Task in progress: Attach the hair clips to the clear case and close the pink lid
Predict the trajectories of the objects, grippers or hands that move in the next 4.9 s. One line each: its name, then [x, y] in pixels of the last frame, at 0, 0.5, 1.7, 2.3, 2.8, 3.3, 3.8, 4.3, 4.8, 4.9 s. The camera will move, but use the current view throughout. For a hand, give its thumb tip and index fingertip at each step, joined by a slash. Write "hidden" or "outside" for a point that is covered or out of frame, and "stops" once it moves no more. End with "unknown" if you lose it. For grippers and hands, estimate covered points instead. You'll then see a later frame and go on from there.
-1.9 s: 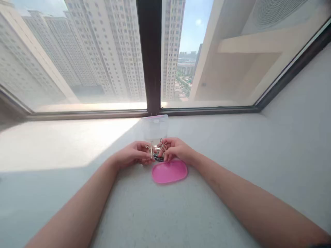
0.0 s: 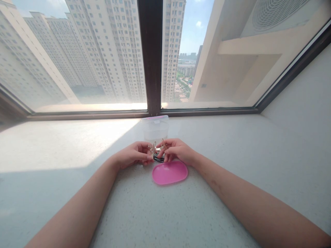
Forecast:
right hand: [166, 154]/[158, 148] [163, 154]/[159, 150] [162, 151]/[160, 152] [165, 151]/[163, 151] [163, 146]/[161, 149] [171, 156]/[159, 147] [166, 155]/[158, 149] [162, 152]/[157, 146] [162, 146]/[158, 145] [162, 145]/[158, 147]

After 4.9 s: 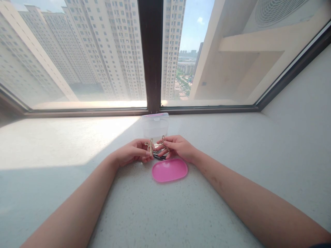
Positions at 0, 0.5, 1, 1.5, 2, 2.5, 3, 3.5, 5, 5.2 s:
gold bow-shaped hair clip: [163, 143] [164, 142] [166, 143] [170, 140] [170, 141] [170, 139] [167, 140] stops
right hand: [162, 143]/[157, 144] [163, 140]/[160, 148] [164, 140]/[165, 147] [169, 139]/[172, 145] [169, 144]/[173, 145] [169, 142]/[169, 146] [169, 149]/[159, 141] [169, 148]/[159, 143] [163, 141]/[156, 144] [163, 140]/[156, 144]

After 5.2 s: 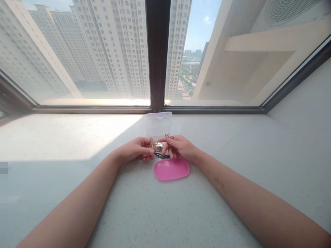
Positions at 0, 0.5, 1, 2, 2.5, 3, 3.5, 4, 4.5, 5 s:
left hand: [156, 153]/[155, 152] [155, 154]/[154, 152] [156, 154]/[154, 152] [156, 153]/[155, 151] [156, 153]/[155, 151] [156, 154]/[155, 151] [156, 152]/[155, 151] [156, 151]/[155, 151] [156, 150]/[156, 151] [156, 144]/[156, 150]
right hand: [165, 139]/[158, 142] [165, 146]/[159, 144] [174, 152]/[159, 145] [168, 151]/[161, 143] [165, 147]/[159, 139] [164, 146]/[164, 144] stops

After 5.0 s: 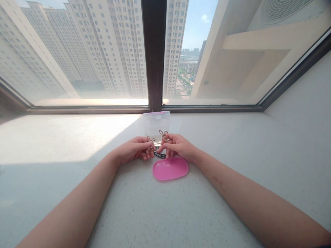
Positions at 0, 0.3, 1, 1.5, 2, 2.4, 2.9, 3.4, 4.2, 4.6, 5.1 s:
gold bow-shaped hair clip: [164, 136] [164, 136] [164, 136] [164, 137] [160, 138] [159, 144] [159, 145] [159, 145] [159, 147] [162, 142] [163, 142]
left hand: [154, 144]/[154, 150] [154, 148]/[155, 149] [154, 145]/[156, 149] [153, 142]/[158, 147] [156, 149]/[157, 151] [155, 150]/[158, 150] [157, 151]/[158, 152] [159, 151]/[158, 154] [153, 149]/[155, 153] [153, 148]/[155, 152] [156, 146]/[156, 150]
right hand: [163, 146]/[164, 144] [162, 146]/[164, 144] [163, 146]/[164, 144] [163, 146]/[164, 144] [160, 144]/[159, 150] [158, 150]/[163, 157] [157, 155]/[165, 159] [156, 156]/[165, 160] [158, 148]/[165, 153] [163, 141]/[159, 139] [162, 143]/[160, 141]

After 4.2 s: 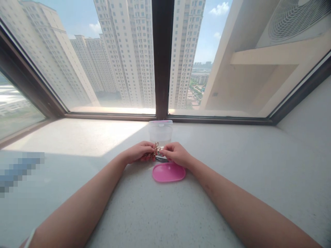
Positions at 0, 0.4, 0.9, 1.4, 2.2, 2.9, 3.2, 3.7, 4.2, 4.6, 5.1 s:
gold bow-shaped hair clip: [160, 150] [164, 146] [166, 146] [166, 145] [165, 138] [161, 140] stops
left hand: [155, 152]/[156, 155] [156, 151]/[157, 156] [158, 150]/[158, 154] [159, 148]/[160, 145] [157, 141]/[159, 142] [152, 135]/[146, 121] [154, 139]/[152, 125] [150, 137]/[150, 140] [159, 152]/[162, 153] [158, 154]/[160, 154] [155, 152]/[159, 150]
right hand: [160, 151]/[166, 157] [164, 145]/[161, 144] [162, 147]/[162, 146] [163, 146]/[166, 146] [170, 140]/[170, 140] [170, 141]/[169, 142] [171, 140]/[168, 139] [165, 152]/[165, 150] [169, 154]/[162, 148] [169, 155]/[169, 155] [170, 157]/[170, 157]

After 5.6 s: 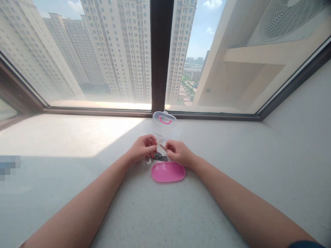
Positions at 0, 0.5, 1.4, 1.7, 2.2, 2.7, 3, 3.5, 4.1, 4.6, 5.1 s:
straight gold hair clip: [156, 145] [148, 133] [151, 133] [152, 134] [155, 141] stops
straight gold hair clip: [163, 147] [164, 148] [165, 142] stops
left hand: [159, 148]/[156, 145] [148, 137]/[150, 129] [150, 137]/[151, 133] [152, 138]/[151, 137] [157, 144]/[158, 143] stops
right hand: [169, 153]/[168, 153] [168, 151]/[162, 147] [169, 146]/[162, 141] [168, 144]/[164, 144] [168, 146]/[163, 144] [165, 148]/[163, 147] stops

